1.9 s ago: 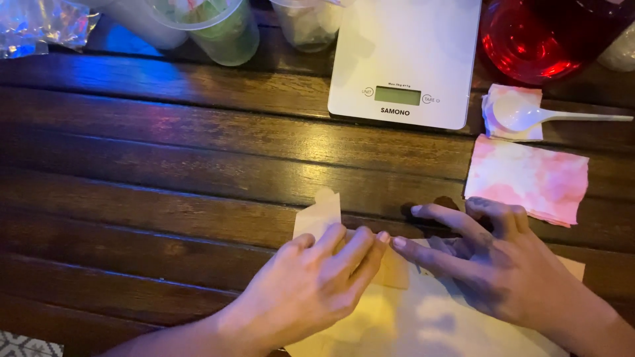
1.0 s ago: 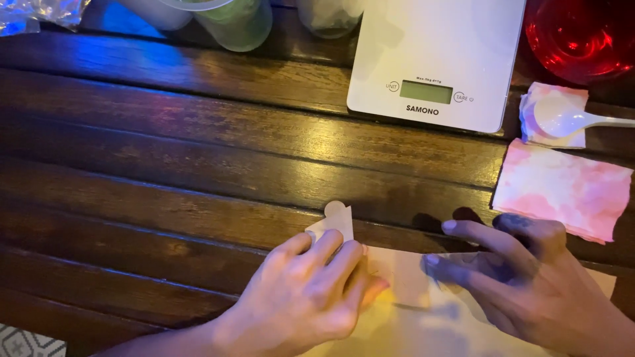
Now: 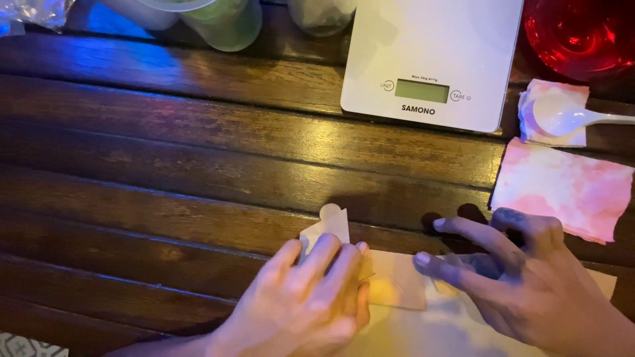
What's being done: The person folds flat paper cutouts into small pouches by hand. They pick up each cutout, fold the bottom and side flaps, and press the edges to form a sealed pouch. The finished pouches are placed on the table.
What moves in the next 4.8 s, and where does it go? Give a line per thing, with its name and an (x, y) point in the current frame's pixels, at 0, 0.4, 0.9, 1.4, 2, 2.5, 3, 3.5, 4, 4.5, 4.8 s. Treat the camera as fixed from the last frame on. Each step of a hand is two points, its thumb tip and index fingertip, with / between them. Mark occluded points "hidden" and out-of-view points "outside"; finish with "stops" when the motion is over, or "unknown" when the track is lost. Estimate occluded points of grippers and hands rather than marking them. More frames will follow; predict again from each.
brown paper pouch cutout: (442, 327) (441, 336) (444, 344) (436, 333) (439, 335) (432, 327) (430, 314) (429, 318) stops
left hand: (369, 281)/(359, 248) (352, 266)/(344, 216) (350, 290)/(321, 280) (332, 283)/(319, 269) (319, 277)/(315, 272) (334, 262)/(338, 259) (310, 260)/(291, 287) (317, 256)/(287, 272) (361, 241)/(302, 248) (335, 239)/(293, 237) (325, 236)/(286, 233)

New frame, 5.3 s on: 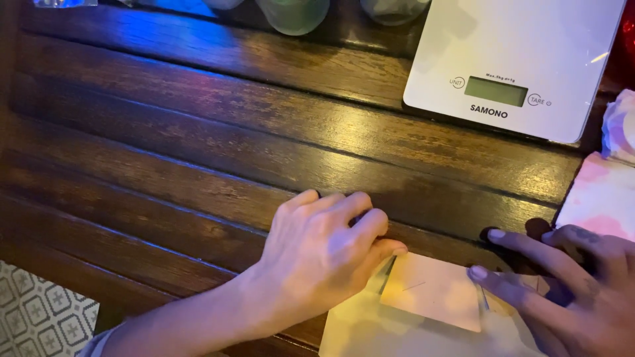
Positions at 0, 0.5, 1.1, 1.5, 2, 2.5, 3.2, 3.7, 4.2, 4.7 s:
brown paper pouch cutout: (483, 337) (481, 333) (483, 334) (483, 337) (484, 338) (483, 337) (486, 344) (485, 338) (486, 346) (487, 350)
left hand: (405, 241)/(362, 237) (371, 236)/(338, 226) (338, 218)/(339, 211) (353, 220)/(342, 211) (348, 216)/(340, 214) (376, 235)/(338, 209) (360, 254)/(391, 248) (369, 257)/(385, 247) (336, 249)/(345, 248) (337, 255)/(320, 251)
right hand: (514, 291)/(474, 269) (522, 287)/(474, 269) (512, 289)/(474, 268) (508, 287)/(474, 269) (510, 286)/(474, 269) (510, 285)/(473, 269) (509, 282)/(475, 272) (509, 288)/(475, 270) (503, 281)/(476, 270) (512, 292)/(478, 271)

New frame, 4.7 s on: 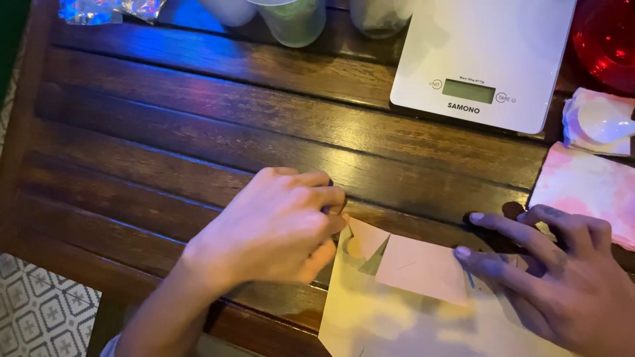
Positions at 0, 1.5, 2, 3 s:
brown paper pouch cutout: (471, 319) (472, 313) (474, 314) (479, 332)
left hand: (335, 237)/(319, 234) (380, 230)/(342, 213) (382, 226)/(343, 214) (394, 276)/(366, 211)
right hand: (496, 273)/(464, 254) (491, 268)/(460, 255) (485, 264)/(462, 251) (491, 276)/(461, 254)

